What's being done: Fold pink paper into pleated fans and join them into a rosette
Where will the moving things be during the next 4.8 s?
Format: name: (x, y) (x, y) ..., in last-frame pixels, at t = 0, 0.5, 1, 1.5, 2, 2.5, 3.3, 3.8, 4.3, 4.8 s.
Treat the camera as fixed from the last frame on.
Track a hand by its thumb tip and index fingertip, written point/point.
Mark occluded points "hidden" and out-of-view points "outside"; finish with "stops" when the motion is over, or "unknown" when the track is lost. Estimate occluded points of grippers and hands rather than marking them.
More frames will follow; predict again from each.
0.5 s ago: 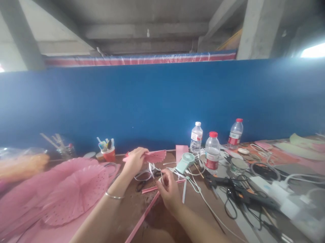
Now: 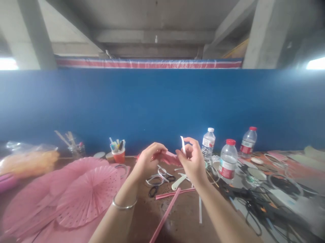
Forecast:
folded pink pleated paper: (169, 158) (161, 153) (165, 168) (168, 162) (171, 160) (171, 161) (168, 162) (164, 158) (157, 161) (154, 160)
white tape strip: (183, 146) (167, 155) (171, 154) (172, 161) (173, 157) hidden hidden (165, 156) (156, 158) (155, 158)
left hand: (160, 156)/(167, 152) (163, 151)/(162, 145) (165, 152)/(164, 147) (170, 157)/(169, 149) (173, 159)/(172, 149) (174, 159)/(173, 151) (165, 159)/(168, 149) (165, 155)/(165, 144) (153, 146)/(154, 141) (150, 145)/(150, 140)
right hand: (178, 150)/(182, 140) (162, 160)/(167, 150) (175, 154)/(175, 157) (172, 156)/(173, 163) (175, 156)/(175, 162) (176, 155)/(175, 161) (169, 155)/(167, 154) (167, 157)/(170, 166) (161, 163)/(164, 161) (160, 165)/(167, 165)

